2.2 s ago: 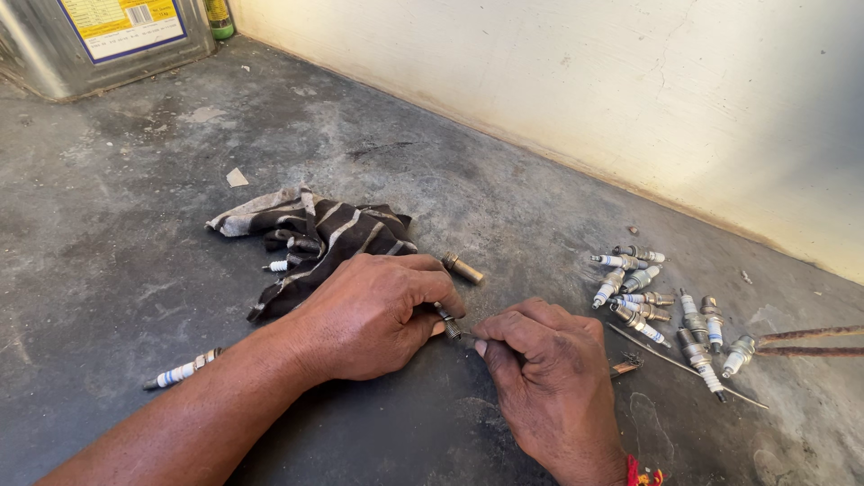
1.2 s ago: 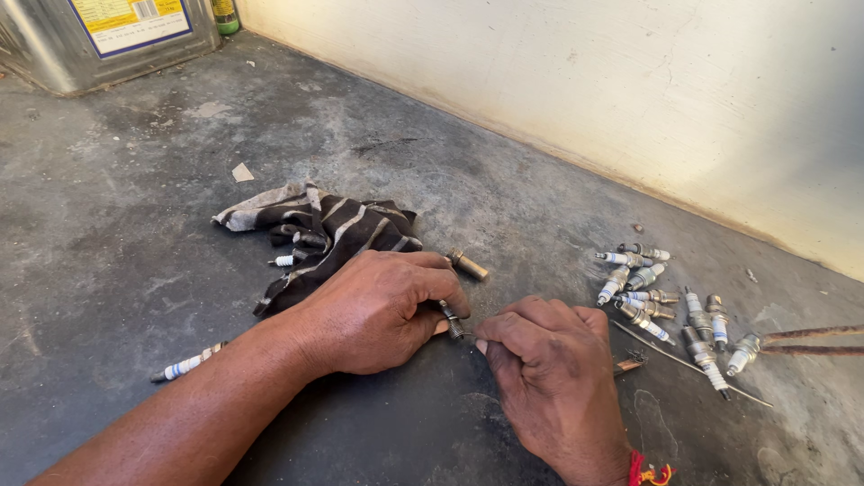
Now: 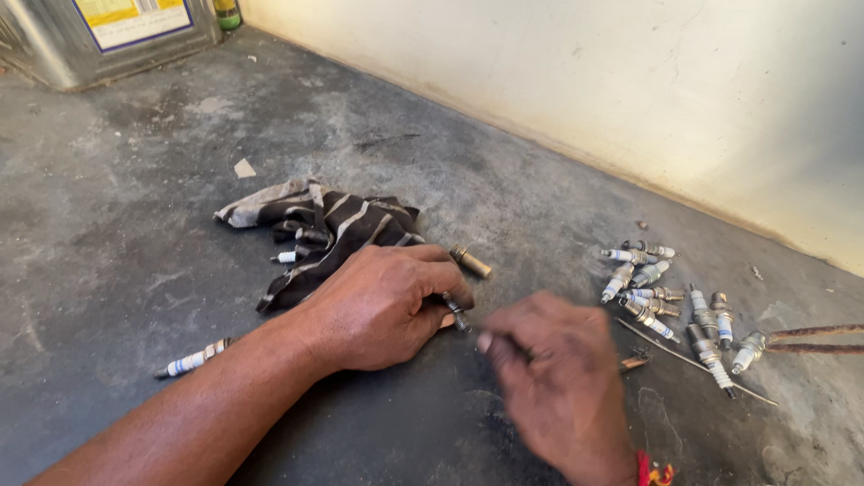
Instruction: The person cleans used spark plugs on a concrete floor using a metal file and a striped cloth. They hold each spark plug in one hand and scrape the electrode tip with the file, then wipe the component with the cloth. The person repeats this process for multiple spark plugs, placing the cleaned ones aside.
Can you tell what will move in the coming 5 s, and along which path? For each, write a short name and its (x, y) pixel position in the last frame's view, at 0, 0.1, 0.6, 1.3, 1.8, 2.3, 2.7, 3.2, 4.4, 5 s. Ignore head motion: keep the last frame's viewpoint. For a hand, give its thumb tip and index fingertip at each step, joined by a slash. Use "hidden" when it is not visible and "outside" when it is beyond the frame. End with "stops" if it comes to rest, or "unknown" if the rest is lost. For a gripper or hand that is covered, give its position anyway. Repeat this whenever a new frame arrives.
small flat metal file: (477, 333) (482, 335) (481, 334) (479, 333) (473, 339) (475, 335) (452, 373) (472, 344) (495, 326) (485, 326)
left hand: (446, 319)/(460, 305) (448, 319)/(461, 309) (446, 318)/(461, 303) (439, 323)/(457, 308) (437, 326)/(454, 311) (435, 324)/(455, 311) (434, 326)/(455, 310) (453, 315)/(461, 302) (454, 312)/(451, 307) (458, 334)/(443, 317)
right hand: (486, 345)/(487, 339) (497, 332)/(493, 323) (481, 350)/(478, 346) (489, 337)/(491, 324) (483, 344)/(486, 331) (486, 344)/(487, 332) (469, 368)/(461, 360) (484, 348)/(486, 340) (498, 333)/(503, 313) (487, 329)/(496, 319)

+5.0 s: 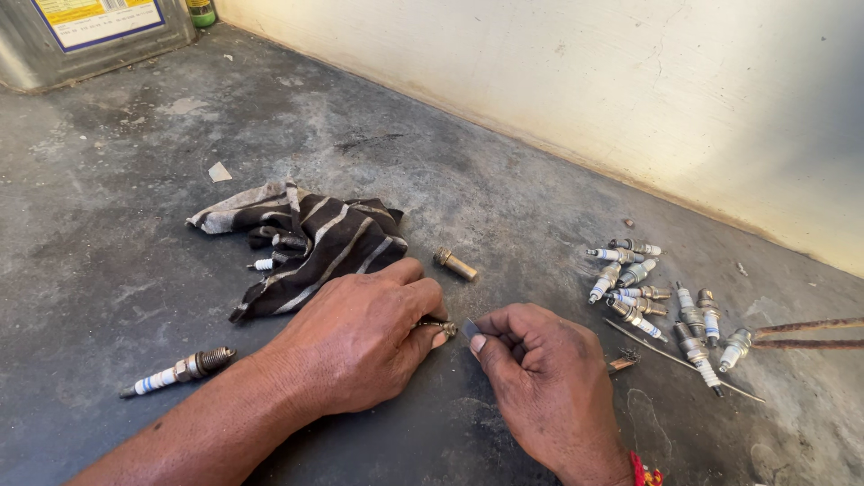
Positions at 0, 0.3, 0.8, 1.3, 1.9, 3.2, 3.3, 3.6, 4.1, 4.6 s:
left hand: (443, 341)/(427, 324) (444, 338)/(428, 323) (441, 338)/(430, 324) (441, 338)/(434, 321) (444, 336)/(431, 323) (444, 338)/(434, 326) (446, 338)/(436, 326) (442, 342)/(434, 326) (440, 343)/(441, 327) (441, 344)/(445, 325)

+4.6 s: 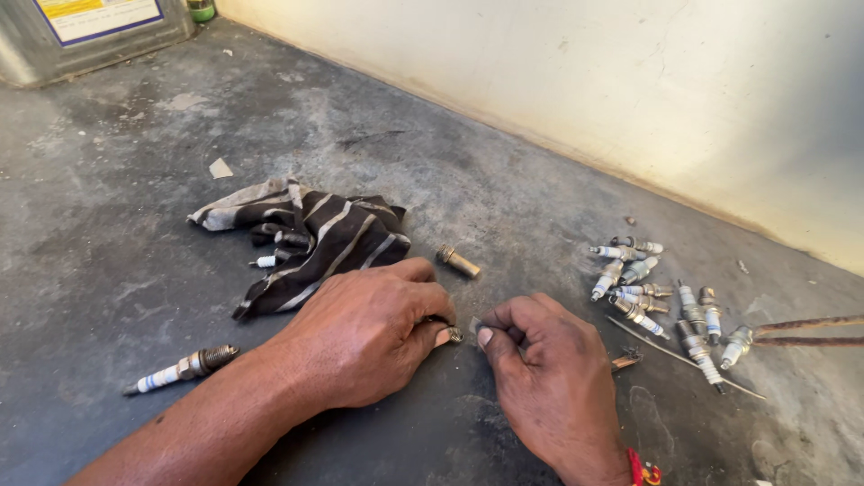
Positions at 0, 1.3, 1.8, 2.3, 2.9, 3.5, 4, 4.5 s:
left hand: (446, 338)/(449, 320) (447, 334)/(449, 318) (445, 330)/(444, 317) (444, 332)/(438, 318) (448, 337)/(449, 318) (446, 339)/(448, 323) (444, 329)/(447, 314) (452, 319)/(444, 310)

